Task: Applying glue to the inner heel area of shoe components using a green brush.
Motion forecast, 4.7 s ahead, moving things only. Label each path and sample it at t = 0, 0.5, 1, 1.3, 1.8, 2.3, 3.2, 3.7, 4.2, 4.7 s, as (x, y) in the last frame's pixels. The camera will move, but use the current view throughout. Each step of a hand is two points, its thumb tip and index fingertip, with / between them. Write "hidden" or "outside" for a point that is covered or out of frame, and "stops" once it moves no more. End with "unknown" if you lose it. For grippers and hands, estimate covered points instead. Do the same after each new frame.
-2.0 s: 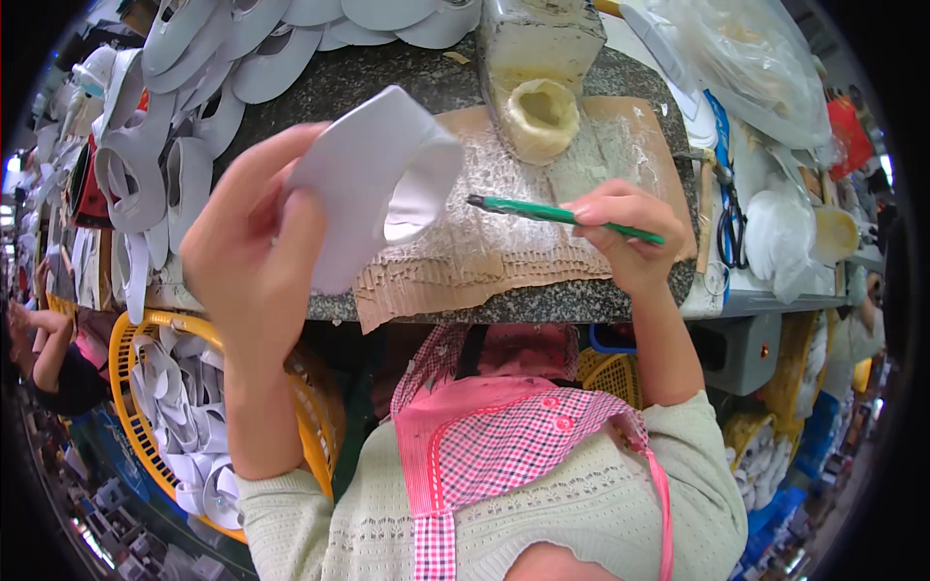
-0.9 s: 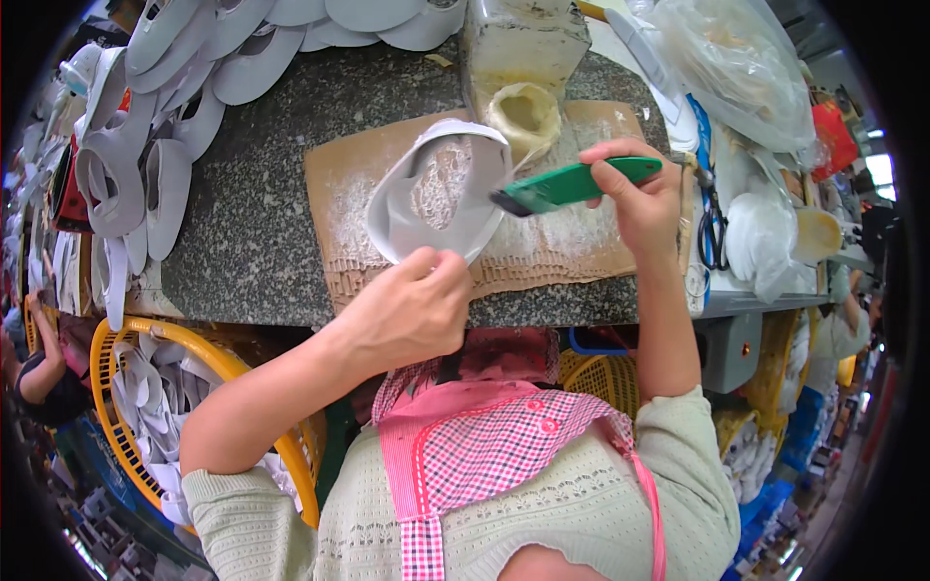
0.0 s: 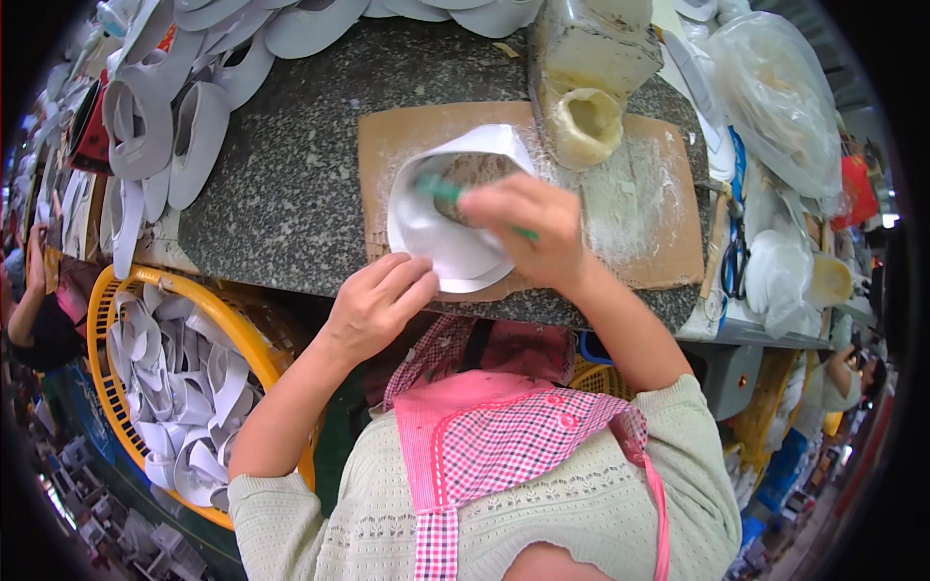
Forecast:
green glue brush: (472, 202) (515, 251) (497, 228) (533, 251) (570, 265) (567, 271) (565, 241) (649, 134) (675, 172) (538, 234)
white shoe upper: (453, 208) (454, 210) (458, 210) (466, 210) (468, 145) hidden outside hidden hidden hidden
white shoe upper: hidden hidden hidden hidden hidden hidden hidden (135, 150) (441, 226) (434, 225)
left hand: (418, 295)/(428, 277) (419, 291)/(427, 272) (416, 286)/(428, 271) (413, 286)/(427, 273) (384, 181)/(382, 187) outside (183, 338)/(187, 341) (160, 280)/(145, 244) (355, 283)/(390, 245) (422, 293)/(416, 281)
right hand: (479, 223)/(471, 211) (526, 270)/(508, 261) (501, 244)/(486, 236) (529, 256)/(521, 251) (581, 238)/(571, 236) (591, 247)/(581, 239) (595, 215)/(586, 202) (666, 125)/(666, 119) (691, 173)/(689, 165) (540, 234)/(530, 223)

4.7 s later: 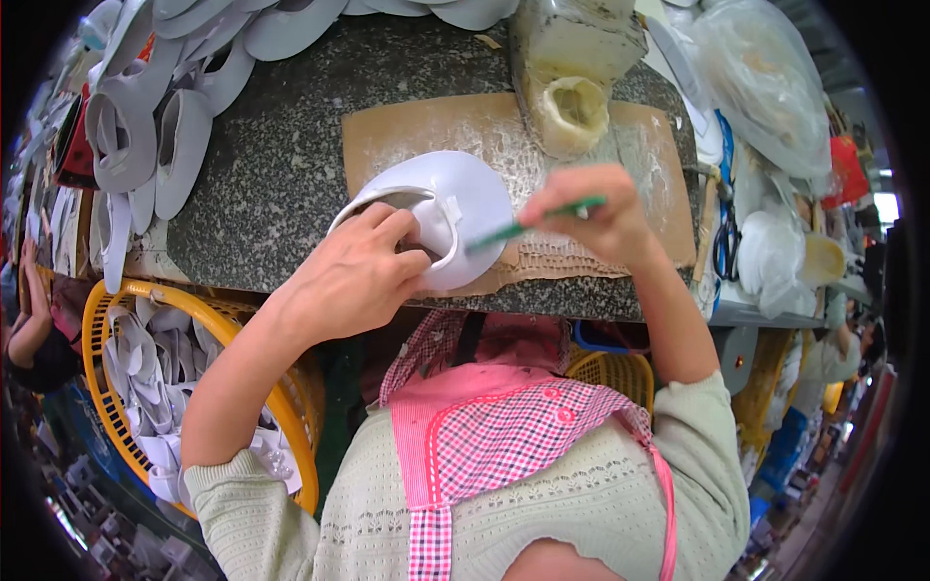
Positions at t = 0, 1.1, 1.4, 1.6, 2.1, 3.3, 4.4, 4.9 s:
green glue brush: (535, 224) (555, 142) (534, 153) (488, 249) (676, 136) (513, 265) (623, 120) (605, 139)
white shoe upper: (429, 218) (414, 179) (390, 185) (378, 180) (411, 169) (438, 182) (507, 181) (397, 107)
left hand: (418, 287)/(412, 275) (392, 157)/(423, 172) (322, 163)/(400, 174) (304, 152)/(393, 162) (412, 284)/(418, 253) (335, 208)/(325, 187) (443, 228)/(470, 167) (269, 164)/(277, 123)
right hand: (537, 224)/(526, 214) (580, 148)/(580, 129) (538, 166)/(537, 148) (499, 258)/(493, 250) (690, 140)/(693, 126) (513, 273)/(515, 259) (626, 116)/(622, 106) (611, 142)/(612, 125)

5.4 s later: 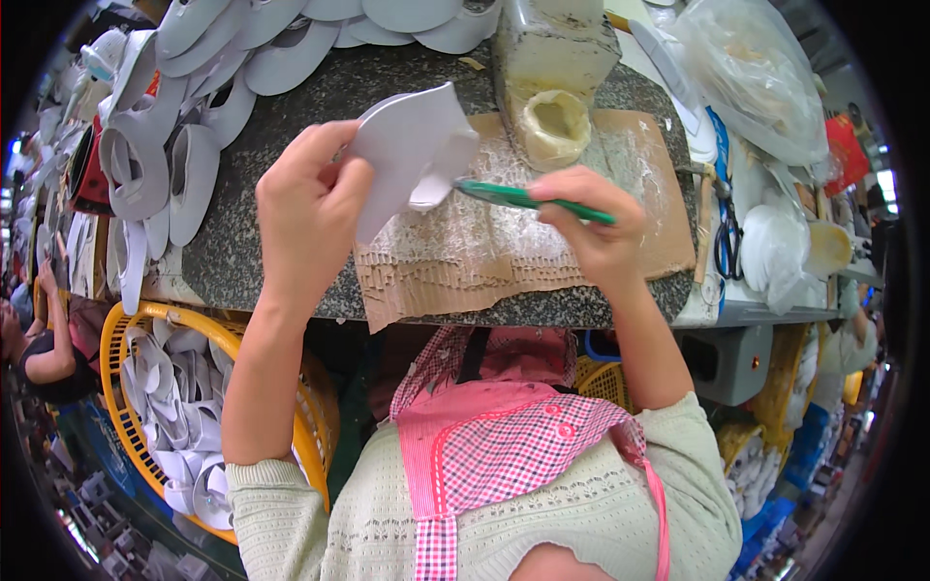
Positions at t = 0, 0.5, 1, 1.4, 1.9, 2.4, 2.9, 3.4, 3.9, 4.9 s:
green glue brush: (532, 200) (544, 185) (565, 194) (464, 223) (587, 128) (531, 205) (423, 225) (471, 271) (450, 241) (560, 301)
white shoe upper: (411, 153) (395, 149) (405, 203) (397, 214) (308, 157) (429, 227) (424, 241) (426, 242) (430, 237) outside
left hand: (356, 161)/(364, 132) (327, 163)/(338, 127) (440, 324)/(446, 301) (425, 336)/(427, 317) (243, 210)/(235, 189) (419, 310)/(445, 285) (416, 330)/(428, 312) (412, 338)/(424, 318) (425, 328)/(428, 313) unknown
right hand: (540, 201)/(535, 184) (554, 189)/(550, 174) (582, 182)/(572, 171) (450, 204)/(446, 196) (593, 126)/(590, 117) (549, 195)/(542, 185) (435, 218)/(429, 208) (478, 290)/(462, 283) (442, 245)/(440, 233) (577, 266)/(568, 264)

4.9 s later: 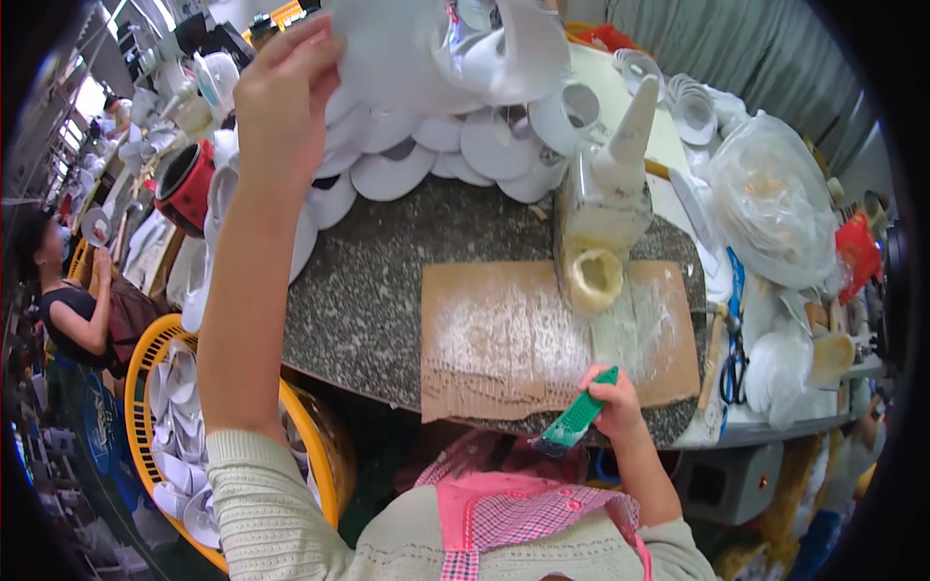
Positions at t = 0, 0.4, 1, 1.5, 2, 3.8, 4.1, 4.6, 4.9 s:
green glue brush: (577, 415) (584, 397) (600, 376) (583, 386) (554, 381) (616, 284) (664, 294) (498, 283) (501, 290)
white shoe upper: (443, 51) (315, 50) (403, 57) (403, 57) (403, 57) hidden hidden hidden hidden
white shoe upper: hidden hidden hidden hidden (216, 405) (402, 318) (391, 263) (445, 333) (448, 328)
left hand: (327, 41)/(331, 19) (262, 96)/(265, 91) (178, 398)/(165, 391) (208, 350)/(182, 365) (220, 390)/(224, 423) (385, 360)/(398, 328) (374, 358)/(383, 332) (437, 375)/(442, 358) (434, 389)/(432, 350)
right hand: (594, 389)/(587, 387) (605, 372)/(597, 370) (617, 349)/(607, 348) (602, 361)/(595, 355) (572, 354)/(564, 349) (631, 277)/(632, 268) (676, 288)/(674, 282) (507, 287)/(504, 275) (508, 292)/(501, 287)

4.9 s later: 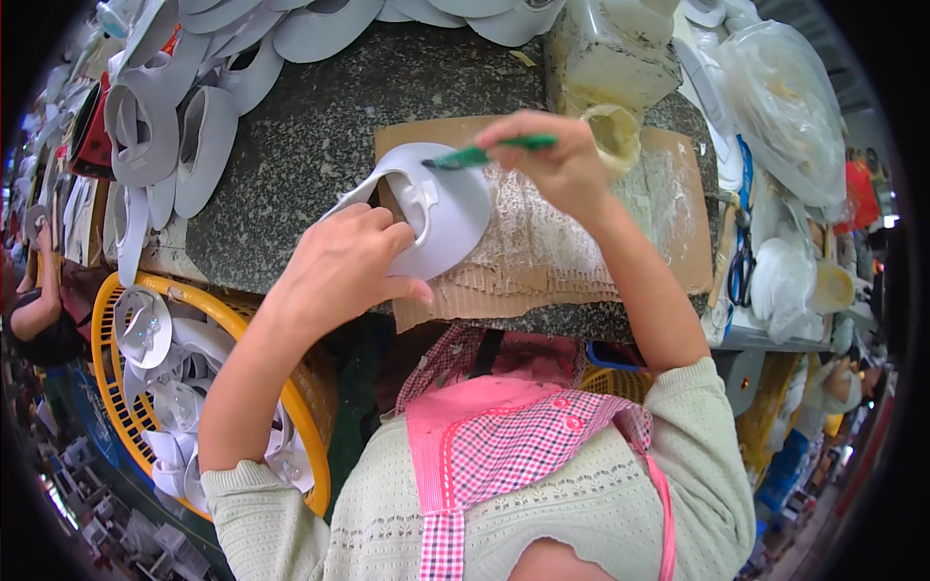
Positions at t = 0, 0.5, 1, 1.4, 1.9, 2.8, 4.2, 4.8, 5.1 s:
green glue brush: (488, 153) (661, 146) (576, 161) (501, 178) (652, 158) (531, 260) (510, 319) (670, 155) (655, 218)
white shoe upper: (418, 208) (357, 169) (414, 180) (380, 175) (412, 173) (456, 182) (423, 215) (511, 223) (457, 176)
left hand: (409, 290)/(400, 240) (370, 266)/(361, 222) (375, 158)/(437, 173) (271, 172)/(403, 160) (437, 205)/(402, 199) (328, 98)/(439, 114) (353, 282)/(350, 257) (470, 282)/(481, 229) (389, 169)/(395, 128)
right hand: (498, 155)/(488, 148) (669, 141)/(668, 126) (603, 168)/(603, 147) (519, 199)/(520, 177) (645, 162)/(644, 149) (552, 252)/(550, 247) (523, 323)/(519, 318) (681, 146)/(680, 134) (667, 218)/(669, 205)

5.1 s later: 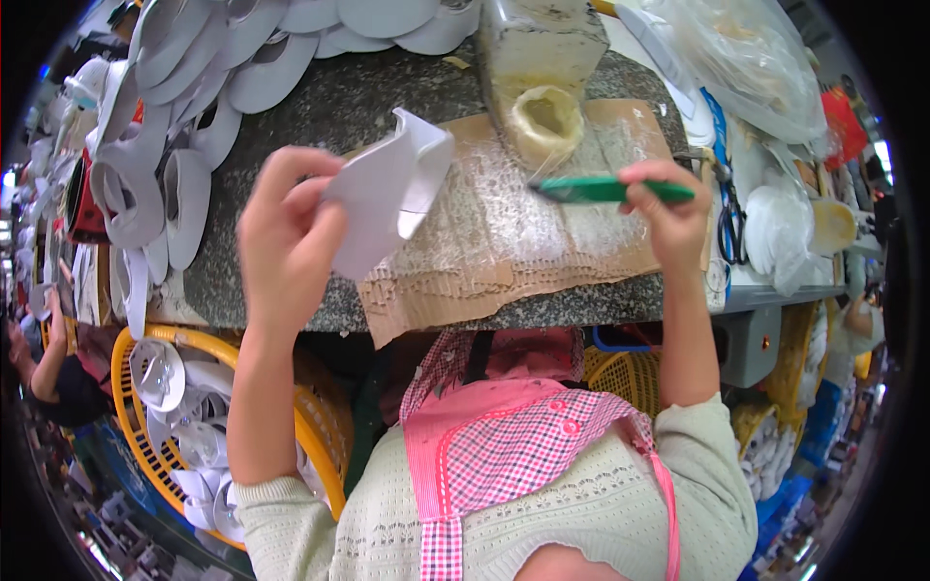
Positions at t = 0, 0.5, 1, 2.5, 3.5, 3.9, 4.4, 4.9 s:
green glue brush: (610, 190) (474, 227) (612, 196) (435, 240) (465, 239) (540, 216) (578, 245) (590, 251)
white shoe upper: (387, 192) (374, 187) (435, 182) (399, 228) (401, 228) (401, 212) hidden outside
left hand: (324, 198)/(321, 162) (334, 177)/(340, 144) (441, 298)/(440, 277) (390, 309)/(396, 289) (389, 308)/(390, 292) (372, 269)/(380, 255) unknown
right hand: (624, 188)/(623, 174) (483, 233)/(476, 223) (633, 176)/(623, 165) (446, 255)/(427, 247) (463, 245)/(441, 241) (565, 173)/(553, 171) (607, 216)/(599, 211) (616, 225)/(612, 217)

